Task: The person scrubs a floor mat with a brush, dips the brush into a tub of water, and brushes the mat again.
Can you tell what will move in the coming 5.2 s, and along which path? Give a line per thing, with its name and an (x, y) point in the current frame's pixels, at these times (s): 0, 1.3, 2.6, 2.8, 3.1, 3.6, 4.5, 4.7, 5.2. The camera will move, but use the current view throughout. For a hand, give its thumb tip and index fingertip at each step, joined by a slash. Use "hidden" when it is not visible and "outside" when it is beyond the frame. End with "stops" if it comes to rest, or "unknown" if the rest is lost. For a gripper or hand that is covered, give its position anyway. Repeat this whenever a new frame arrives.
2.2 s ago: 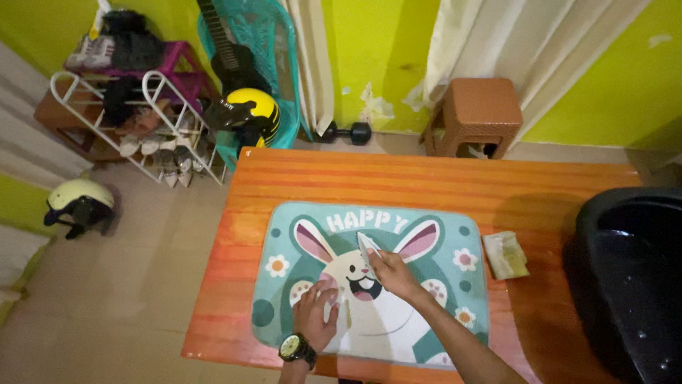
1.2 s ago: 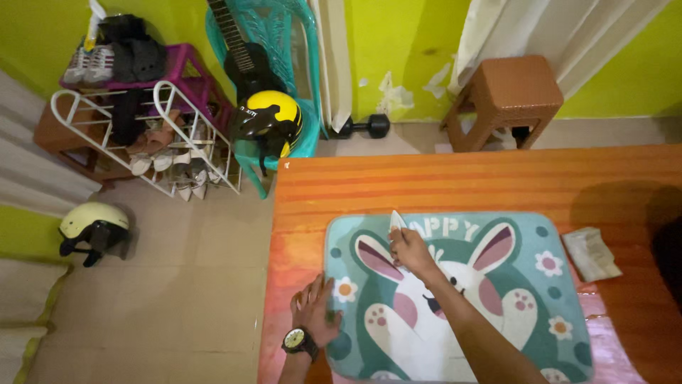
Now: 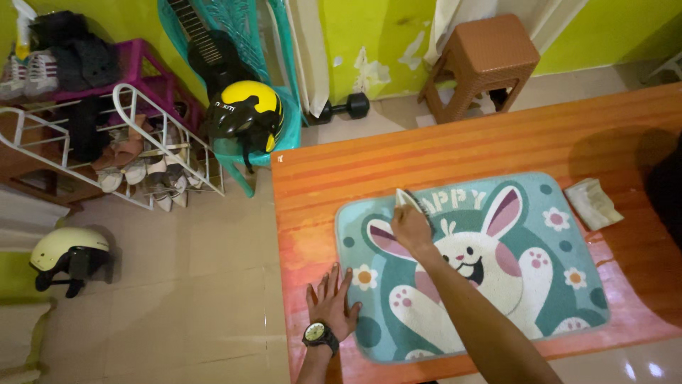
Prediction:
white scrub brush: (408, 207) (354, 258) (409, 281) (358, 301) (402, 292) (357, 324) (380, 338) (428, 326) (361, 346)
left hand: (359, 307)/(348, 270) (353, 313)/(341, 282) (359, 375)/(355, 338) (355, 379)/(353, 343) outside/(353, 347) outside/(353, 361) outside/(361, 365) outside/(360, 367) outside/(356, 371)
right hand: (397, 207)/(397, 216) (354, 274)/(354, 269) (390, 280)/(394, 286) (351, 308)/(353, 310) (390, 298)/(393, 306) (351, 331)/(355, 337) (376, 345)/(376, 343) (417, 330)/(419, 340) (357, 356)/(361, 357)

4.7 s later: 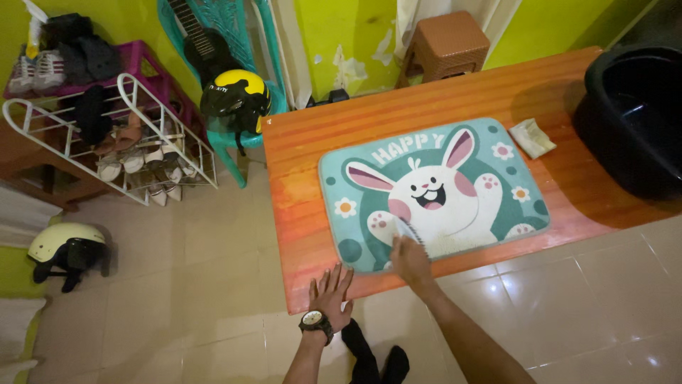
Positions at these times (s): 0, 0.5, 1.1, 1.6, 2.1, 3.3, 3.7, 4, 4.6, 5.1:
white scrub brush: (405, 235) (350, 257) (383, 229) (359, 229) (382, 222) (348, 227) (394, 197) (371, 207) (388, 187) (334, 204)
left hand: (349, 304)/(349, 269) (345, 308)/(347, 275) (345, 301)/(346, 267) (344, 297)/(348, 266) (343, 297)/(347, 265) (340, 278)/(340, 254) (341, 276)/(341, 249) (342, 274)/(341, 247) (339, 262)/(332, 236) (341, 256)/(332, 228)
right hand: (396, 236)/(399, 249) (347, 262)/(351, 268) (375, 230)/(377, 241) (353, 231)/(357, 240) (372, 227)/(375, 235) (338, 232)/(345, 240) (379, 201)/(383, 215) (356, 214)/(361, 223) (374, 188)/(379, 198) (331, 210)/(336, 216)

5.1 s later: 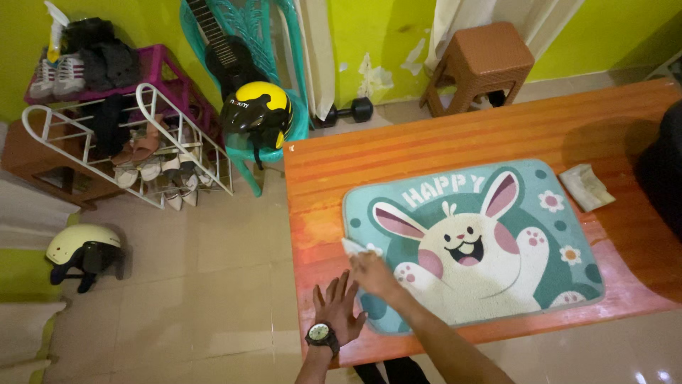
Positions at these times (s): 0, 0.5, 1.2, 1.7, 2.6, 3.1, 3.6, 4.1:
white scrub brush: (356, 252) (409, 221) (392, 209) (368, 225) (387, 196) (385, 180) (354, 214) (357, 210)
left hand: (363, 317)/(353, 282) (362, 306)/(353, 269) (364, 303)/(354, 267) (364, 300)/(354, 263) (367, 289)/(355, 253) (366, 289)/(355, 254) (365, 289)/(354, 254) (368, 300)/(354, 260)
right hand: (352, 260)/(357, 264) (398, 223)/(404, 233) (386, 215)/(390, 221) (360, 233)/(364, 244) (373, 205)/(381, 209) (374, 190)/(382, 199) (352, 223)/(355, 224) (353, 210)/(363, 222)

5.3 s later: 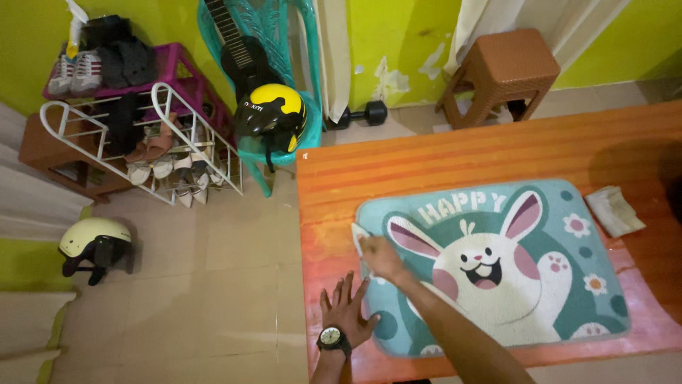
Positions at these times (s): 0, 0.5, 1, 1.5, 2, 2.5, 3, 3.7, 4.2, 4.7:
white scrub brush: (361, 240) (420, 234) (369, 269) (408, 262) (388, 285) (382, 310) (426, 304) (430, 327) (401, 345) (445, 328)
left hand: (378, 318)/(365, 278) (377, 323)/(364, 281) (377, 341)/(375, 309) (376, 341)/(373, 310) (373, 366)/(373, 336) (377, 374)/(372, 336) (377, 376)/(374, 340) outside/(383, 359) stops
right hand: (363, 239)/(366, 253) (417, 230)/(420, 247) (367, 262)/(372, 275) (406, 261)/(408, 275) (391, 282)/(392, 297) (382, 302)/(385, 311) (428, 295)/(427, 306) (435, 317)/(434, 329) (403, 340)/(404, 357) (450, 315)/(449, 325)

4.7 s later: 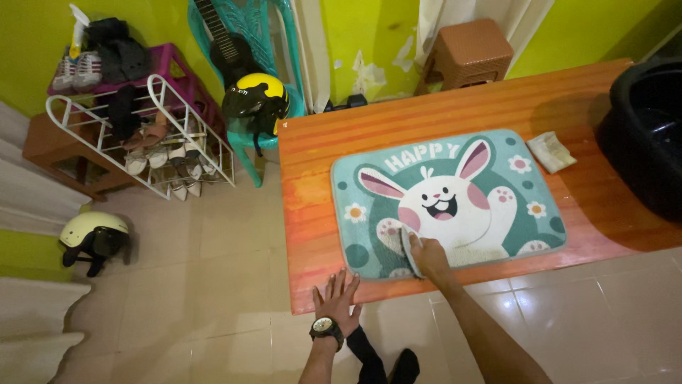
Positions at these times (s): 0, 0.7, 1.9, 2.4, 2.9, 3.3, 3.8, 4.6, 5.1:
white scrub brush: (410, 249) (379, 241) (395, 218) (354, 224) (399, 192) (350, 201) (395, 180) (368, 178) (372, 163)
left hand: (358, 306)/(356, 275) (355, 307)/(353, 274) (354, 285)/(352, 265) (354, 255)/(343, 225) (354, 249)/(345, 223) (352, 237)/(340, 207) stops
right hand: (413, 235)/(414, 248) (379, 231)/(389, 240) (394, 206)/(396, 221) (351, 209)/(356, 223) (395, 183)/(401, 193) (346, 191)/(351, 205) (392, 166)/(398, 186) (365, 161)/(373, 175) (368, 151)/(373, 161)

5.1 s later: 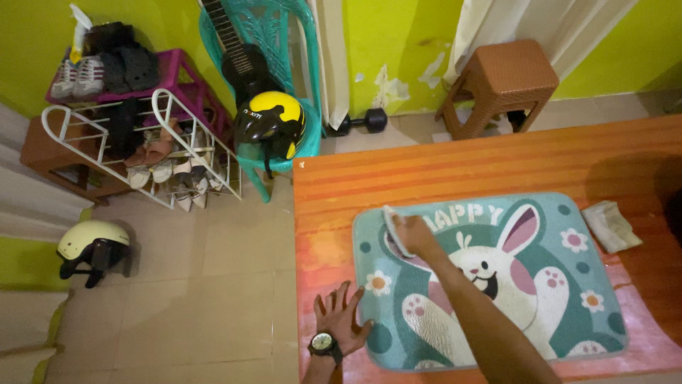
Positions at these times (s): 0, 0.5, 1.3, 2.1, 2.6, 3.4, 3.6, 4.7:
white scrub brush: (395, 228) (405, 217) (376, 194) (390, 203) (369, 212) (373, 215) (397, 213) (409, 212)
left hand: (371, 325)/(358, 289) (370, 313)/(360, 287) (359, 268)/(351, 242) (364, 268)/(355, 236) stops
right hand: (391, 217)/(395, 223) (404, 202)/(406, 220) (380, 193)/(378, 190) (384, 197)/(395, 194) (366, 209)/(375, 207) (369, 207)/(381, 207) (390, 206)/(404, 204) (398, 206)/(416, 202)

